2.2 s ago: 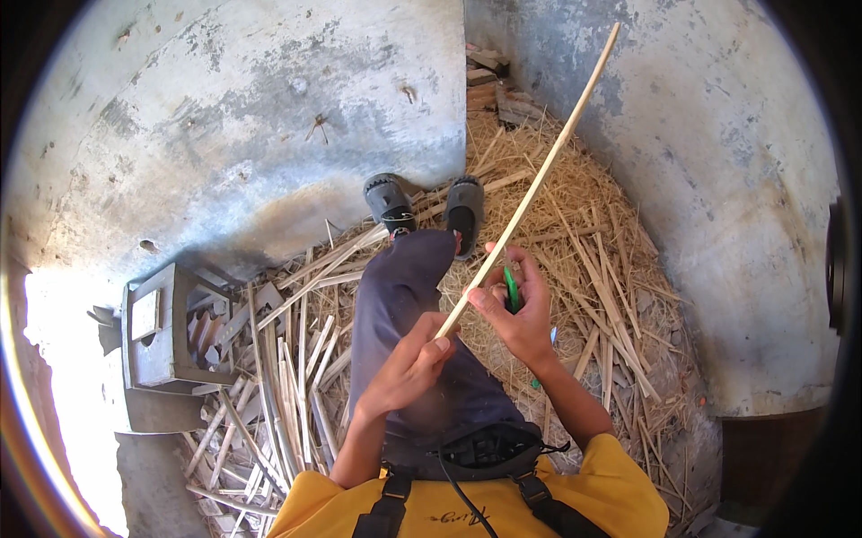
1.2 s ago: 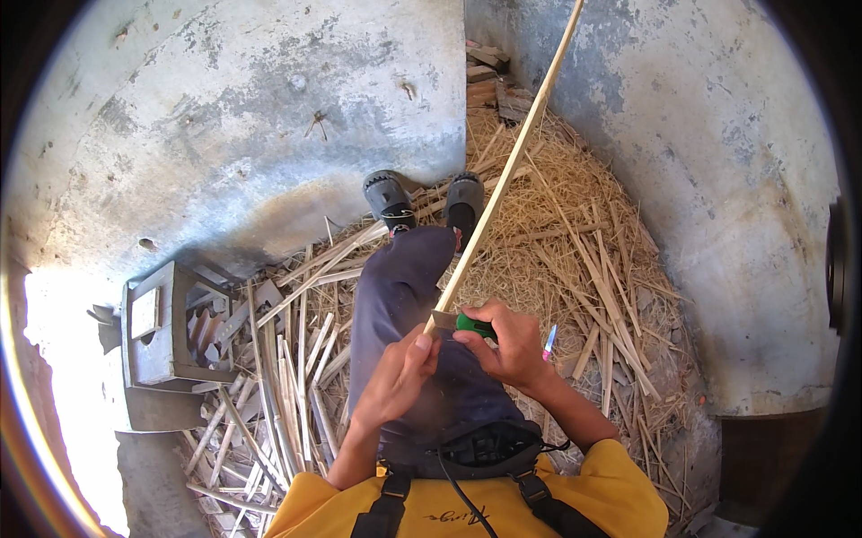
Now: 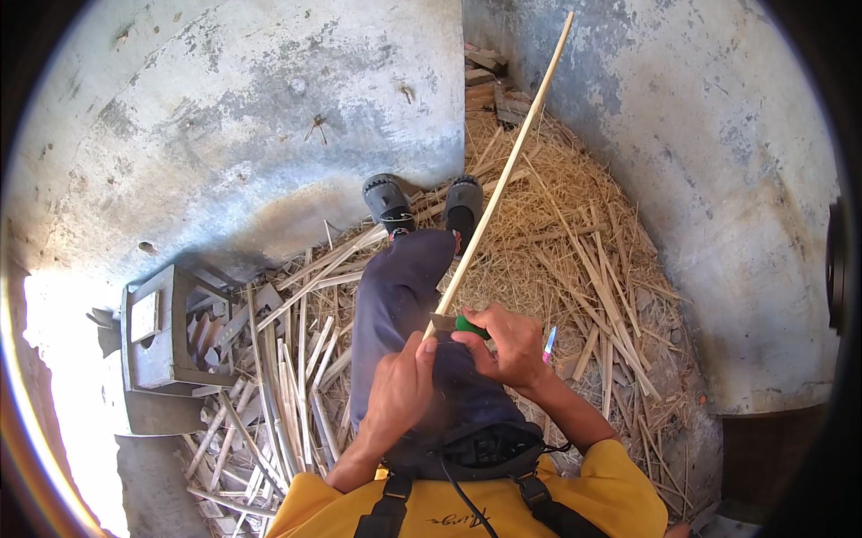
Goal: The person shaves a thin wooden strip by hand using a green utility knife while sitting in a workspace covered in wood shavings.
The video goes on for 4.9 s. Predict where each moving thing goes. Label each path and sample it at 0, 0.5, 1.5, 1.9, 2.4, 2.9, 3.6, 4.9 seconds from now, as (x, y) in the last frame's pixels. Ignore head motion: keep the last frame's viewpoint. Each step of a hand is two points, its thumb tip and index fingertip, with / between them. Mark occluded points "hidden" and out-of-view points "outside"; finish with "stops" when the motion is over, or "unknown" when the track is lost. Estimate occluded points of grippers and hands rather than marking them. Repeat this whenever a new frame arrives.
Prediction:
long pale wooden strip: (498, 191) (497, 191) (477, 245) (469, 289) (471, 225) (501, 235) (486, 250) (490, 237)
green utility knife: (471, 327) (470, 325) (527, 220) (607, 183) (527, 240) (538, 243) (525, 266) (484, 320)
left hand: (430, 341)/(428, 352) (427, 342)/(422, 353) (409, 368)/(403, 381) (393, 392)/(385, 402) (383, 360)/(388, 390) (395, 364)/(391, 357) (439, 334)/(431, 322) (436, 336)/(426, 331)
right hand: (453, 335)/(467, 315) (451, 333)/(466, 313) (508, 220)/(518, 218) (592, 167)/(593, 174) (512, 221)/(499, 214) (498, 236)/(504, 215) (505, 276)/(514, 251) (468, 329)/(476, 308)

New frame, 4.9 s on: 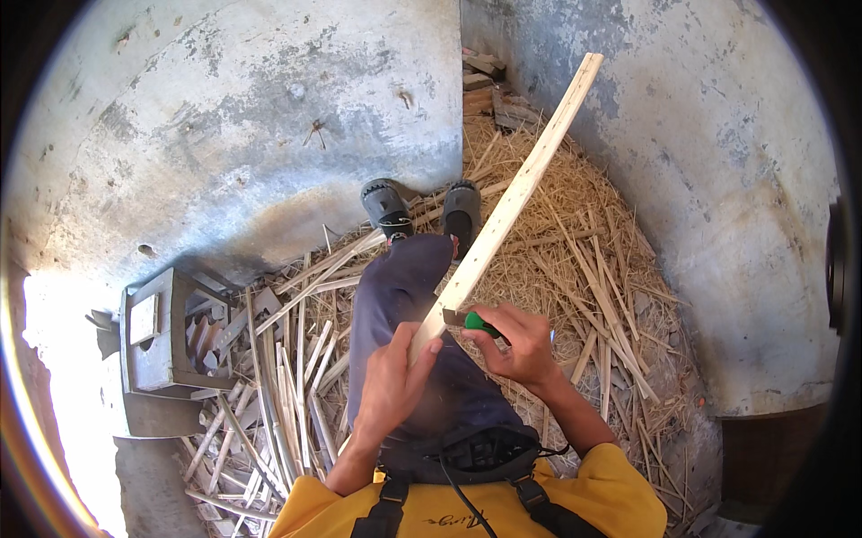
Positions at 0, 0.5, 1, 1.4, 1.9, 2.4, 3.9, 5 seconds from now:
long pale wooden strip: (486, 242) (467, 271) (488, 266) (480, 264) (482, 266) (473, 263) (458, 271) (459, 288)
green utility knife: (481, 324) (535, 253) (528, 262) (518, 269) (499, 292) (500, 299) (482, 306) (512, 289)
left hand: (433, 341)/(423, 335) (417, 366)/(406, 364) (420, 368)/(410, 369) (415, 364)/(402, 364) (443, 329)/(437, 316) (432, 333)/(427, 338) (427, 352)/(409, 346) (416, 369)/(413, 374)
right hand: (464, 333)/(472, 312) (519, 253)/(523, 240) (517, 267)/(507, 253) (491, 266)/(483, 244) (465, 298)/(471, 262) (480, 309)/(497, 290) (465, 316)/(478, 295) (493, 297)/(500, 279)

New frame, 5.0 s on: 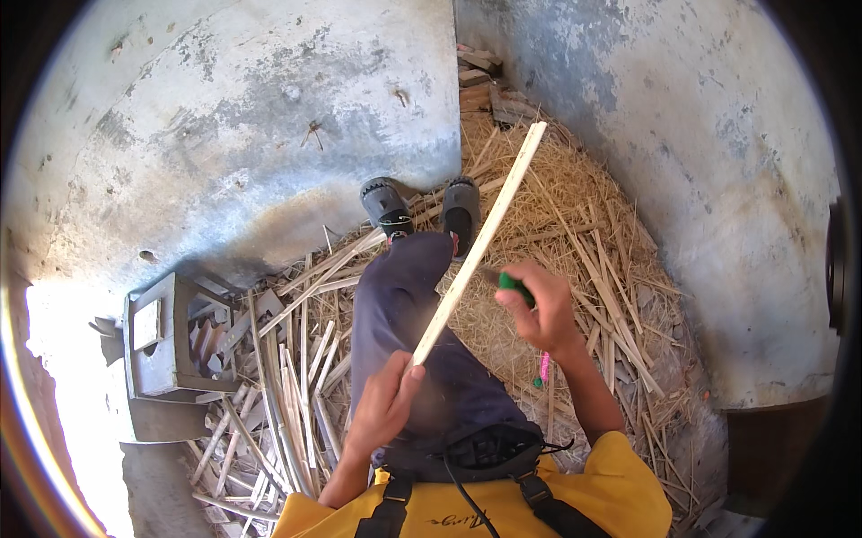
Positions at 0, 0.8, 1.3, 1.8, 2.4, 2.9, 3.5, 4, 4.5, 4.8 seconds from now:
long pale wooden strip: (459, 285) (457, 300) (435, 308) (450, 297) (450, 298) (457, 339) (434, 317) (445, 327) (430, 302) (443, 310)
green utility knife: (513, 285) (521, 252) (544, 231) (484, 304) (485, 305) (597, 203) (554, 228) (550, 223) (556, 235) (546, 227)
left hand: (418, 367)/(415, 372) (421, 382)/(411, 382) (411, 373)/(392, 370) (427, 364)/(408, 363) (427, 368)/(410, 370) (420, 402)/(405, 397) (412, 378)/(402, 375) (420, 380)/(411, 379) (402, 370)/(403, 377) (405, 371)/(402, 393)
right hand: (493, 294)/(501, 276) (517, 250)/(522, 238) (532, 232)/(527, 231) (467, 313)/(479, 297) (467, 313)/(481, 297) (578, 192)/(579, 195) (554, 216)/(543, 209) (531, 222)/(541, 212) (544, 232)/(547, 226) (534, 225)/(532, 219)

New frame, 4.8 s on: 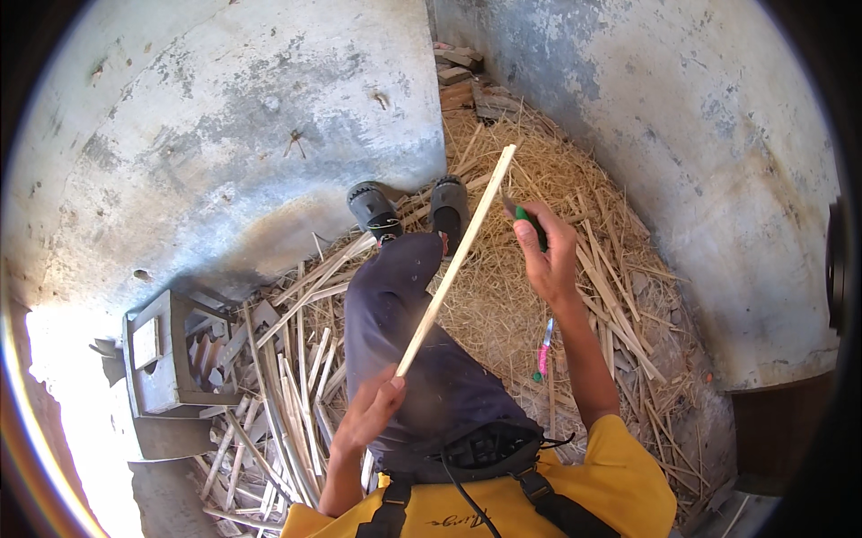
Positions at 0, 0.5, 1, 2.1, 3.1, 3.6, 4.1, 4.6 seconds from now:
long pale wooden strip: (431, 312) (434, 289) (433, 290) (399, 320) (430, 292) (420, 307) (437, 301) (435, 343)
green utility knife: (528, 222) (453, 315) (455, 312) (567, 200) (452, 315) (512, 257) (456, 318) (572, 200)
left hand: (396, 375)/(395, 397) (398, 362)/(411, 386) (407, 365)/(405, 378) (385, 396)/(385, 396) (407, 365)/(396, 370) (403, 374)/(391, 383) (411, 369)/(397, 378) (408, 405)/(394, 406)
right hand: (515, 221)/(513, 215) (439, 327)/(451, 304) (440, 326)/(452, 305) (549, 187)/(547, 195) (445, 322)/(455, 303) (500, 264)/(501, 257) (445, 332)/(456, 312) (557, 198)/(555, 207)

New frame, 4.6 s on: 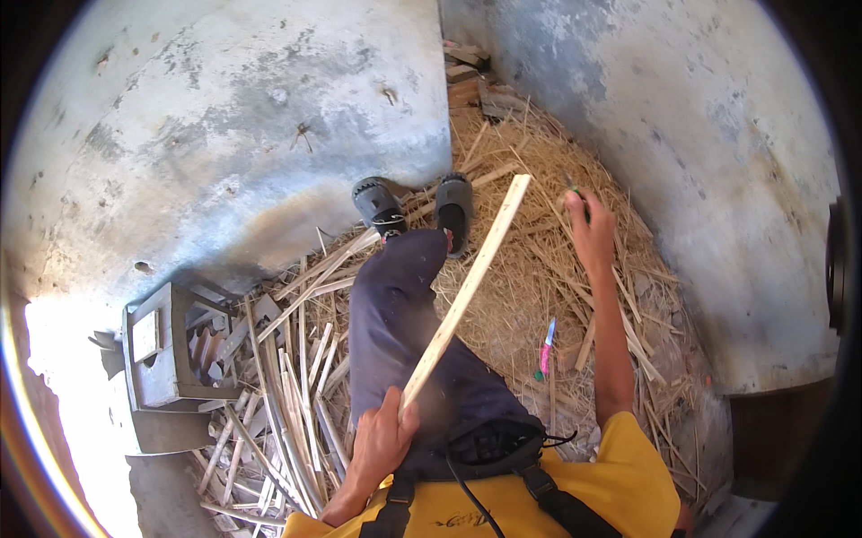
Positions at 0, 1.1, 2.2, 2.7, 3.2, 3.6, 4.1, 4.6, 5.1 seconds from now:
long pale wooden strip: (442, 339) (429, 305) (446, 309) (450, 297) (455, 282) (444, 281) (425, 295) (418, 321) (396, 353)
green utility knife: (580, 200) (566, 221) (513, 264) (508, 275) (477, 312) (474, 307) (461, 304) (504, 238) (498, 261)
left hand: (413, 401)/(399, 401) (412, 364)/(389, 369) (431, 365)/(404, 351) (442, 343)/(426, 330) (433, 337)/(419, 348) (430, 336)/(411, 342) (417, 340)/(397, 346) (415, 357)/(396, 366) (396, 384)/(377, 389)
right hand: (566, 198)/(563, 207) (553, 217)/(558, 216) (479, 273)/(503, 253) (491, 287)/(497, 271) (463, 325)/(470, 302) (463, 314)/(468, 294) (450, 313)/(456, 292) (491, 240)/(498, 228) (578, 181)/(583, 187)

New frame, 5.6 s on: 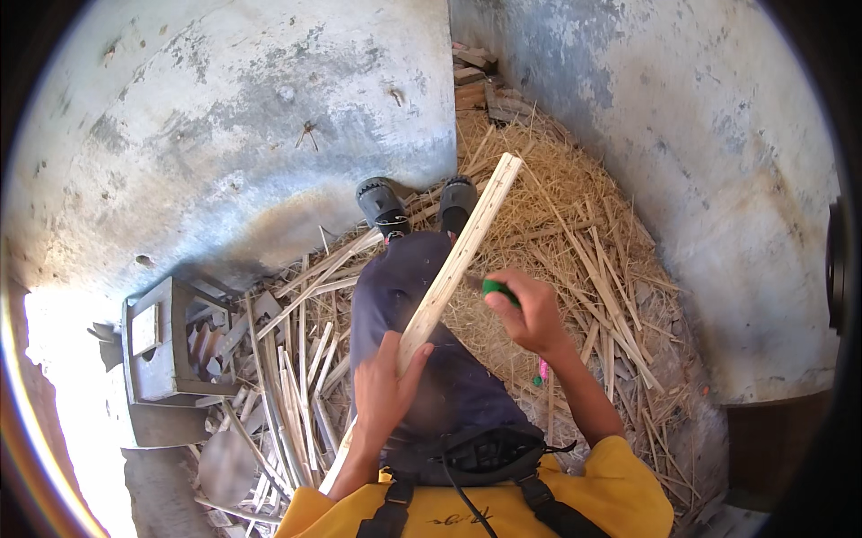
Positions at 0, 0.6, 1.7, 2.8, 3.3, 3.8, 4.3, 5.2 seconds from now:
long pale wooden strip: (427, 313) (441, 299) (439, 301) (444, 365) (448, 294) (483, 291) (502, 287) (521, 232)
green utility knife: (496, 288) (470, 315) (479, 306) (592, 179) (536, 242) (559, 232) (592, 210) (570, 238)
left hand: (427, 346)/(402, 355) (435, 350)/(408, 358) (420, 346)/(417, 367) (419, 395)/(413, 403) (405, 337)/(428, 383) (401, 347)/(450, 357) (416, 417)/(424, 403) (442, 355)/(428, 341)
right hand: (487, 293)/(492, 280) (455, 328)/(465, 307) (471, 315)/(477, 295) (572, 174)/(574, 179) (529, 225)/(509, 222) (536, 216)/(533, 218) (585, 175)/(576, 185) (541, 225)/(542, 211)

